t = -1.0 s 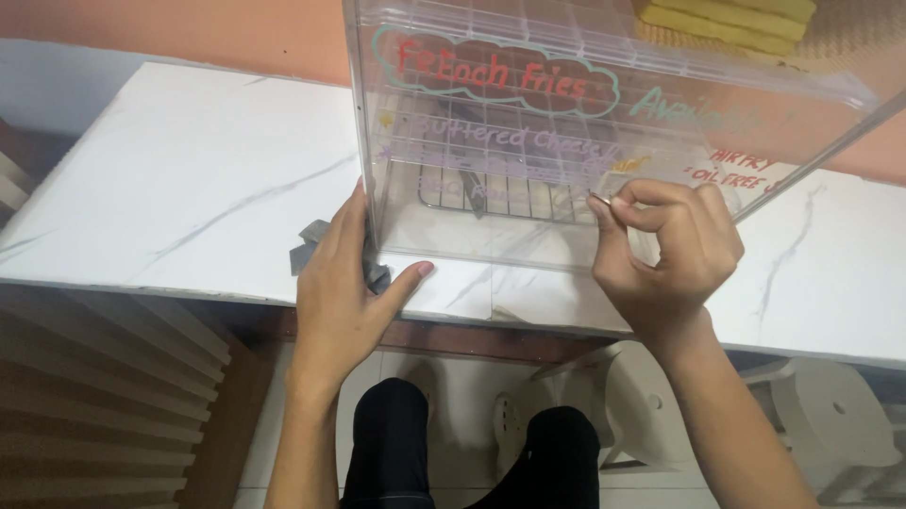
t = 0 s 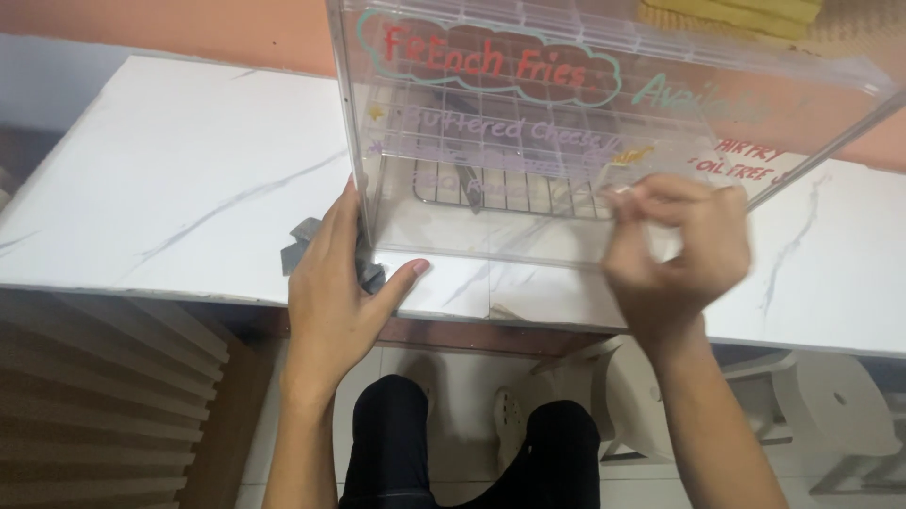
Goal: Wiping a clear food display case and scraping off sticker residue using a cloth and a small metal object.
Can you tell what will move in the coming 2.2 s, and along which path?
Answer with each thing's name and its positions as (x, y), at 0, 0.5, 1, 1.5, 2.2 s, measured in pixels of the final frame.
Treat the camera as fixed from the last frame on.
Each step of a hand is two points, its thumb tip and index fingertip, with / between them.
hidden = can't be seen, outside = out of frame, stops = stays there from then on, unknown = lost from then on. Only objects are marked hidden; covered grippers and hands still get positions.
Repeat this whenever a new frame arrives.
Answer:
small metal coin-like scraper: (620, 192) (603, 205) (612, 209) (624, 222) (639, 240)
left hand: (426, 264)/(351, 173) (427, 264)/(349, 173) (427, 265)/(352, 180) (427, 267)/(346, 179) (351, 202)/(350, 150)
right hand: (618, 191)/(643, 215) (599, 201)/(622, 226) (613, 208)/(631, 226) (653, 223)/(668, 246) (647, 242)/(656, 259)

